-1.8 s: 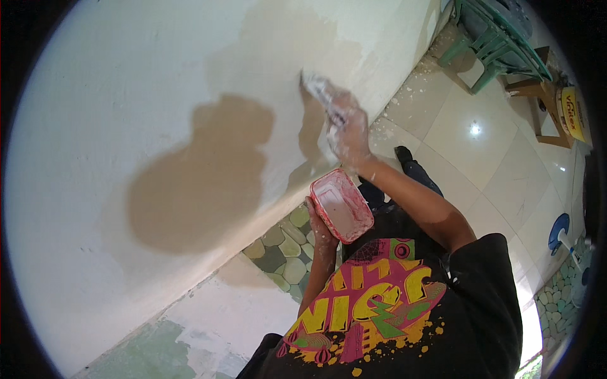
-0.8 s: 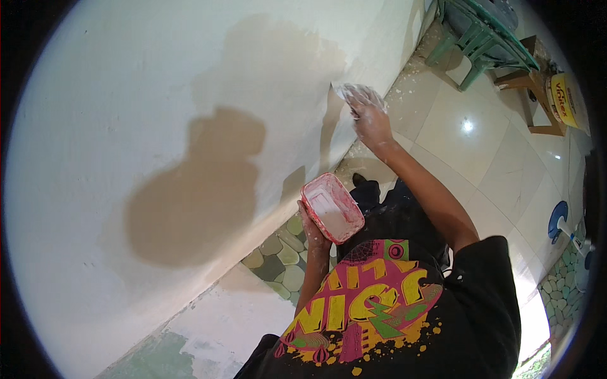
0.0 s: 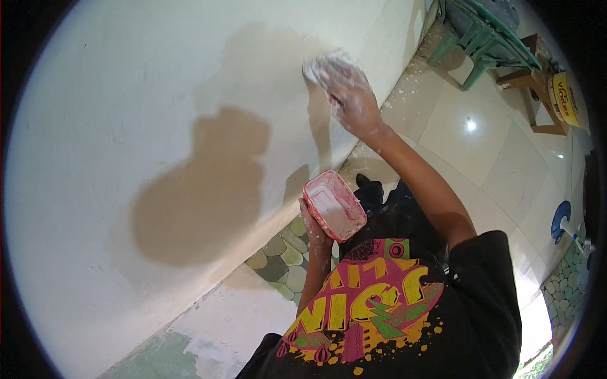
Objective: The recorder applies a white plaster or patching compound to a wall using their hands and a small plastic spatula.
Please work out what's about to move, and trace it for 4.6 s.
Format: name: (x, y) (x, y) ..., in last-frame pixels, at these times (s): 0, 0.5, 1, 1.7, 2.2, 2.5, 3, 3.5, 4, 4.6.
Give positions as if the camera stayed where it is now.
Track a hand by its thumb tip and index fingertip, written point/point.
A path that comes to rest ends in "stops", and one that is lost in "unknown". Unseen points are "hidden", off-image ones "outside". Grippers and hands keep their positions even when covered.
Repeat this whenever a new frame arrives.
plaster-covered red spatula: (320, 68) (345, 61) (329, 54) (336, 68) (342, 55) (334, 82) (336, 86) (366, 38) (320, 82) (329, 59)
left hand: (300, 199)/(318, 185) (300, 200)/(318, 186) (301, 202)/(317, 188) (300, 199)/(318, 185) (301, 205)/(319, 192) (299, 203)/(317, 188) (299, 204)/(316, 188) (298, 211)/(316, 195) (300, 202)/(317, 188) (295, 204)/(312, 189)
right hand: (339, 90)/(322, 70) (352, 88)/(333, 65) (335, 83)/(327, 56) (351, 101)/(330, 84) (356, 90)/(339, 62) (356, 103)/(334, 79) (347, 95)/(338, 76) (361, 59)/(366, 36) (340, 107)/(331, 87) (345, 85)/(335, 69)

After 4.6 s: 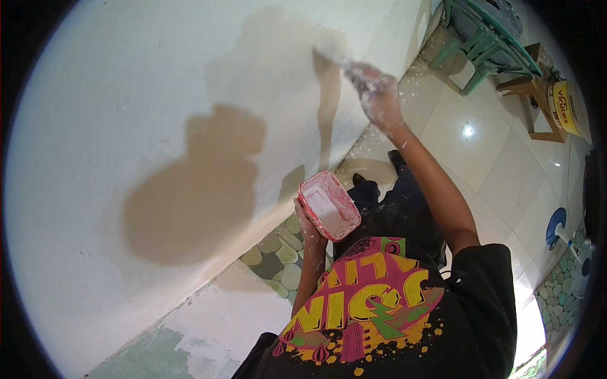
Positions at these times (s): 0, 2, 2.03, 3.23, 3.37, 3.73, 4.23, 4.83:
red plastic tub of plaster: (329, 206) (325, 214) (323, 214) (308, 215) (310, 212) (304, 214) (313, 213) (319, 214)
plaster-covered red spatula: (336, 57) (323, 106) (331, 94) (274, 134) (277, 160) (312, 73) (249, 150) (377, 15)
left hand: (294, 200)/(311, 186) (292, 212)/(308, 196) (291, 212)/(307, 196) (279, 208)/(295, 193) (281, 206)/(297, 192) (276, 212)/(291, 195) (283, 210)/(298, 193) (289, 217)/(304, 199)
right hand: (350, 84)/(341, 67) (336, 131)/(329, 104) (339, 119)/(334, 93) (296, 153)/(277, 137) (302, 174)/(282, 159) (332, 80)/(330, 66) (281, 163)/(263, 146) (389, 34)/(382, 15)

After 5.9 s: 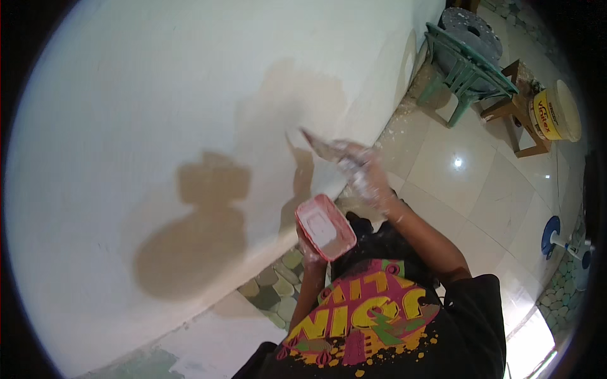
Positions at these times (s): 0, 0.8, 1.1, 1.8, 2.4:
red plastic tub of plaster: (325, 227) (344, 204) (363, 210) (373, 201) (384, 193)
plaster-covered red spatula: (325, 148) (390, 194) (390, 236) (379, 222) (386, 208)
left hand: (295, 222)/(313, 205) (300, 197)/(327, 176) (326, 182)/(360, 175) (359, 170)/(383, 173) (373, 173)/(388, 173)
right hand: (343, 164)/(330, 142) (402, 212)/(409, 190) (391, 246)/(399, 229) (380, 235)/(389, 225) (387, 215)/(393, 212)

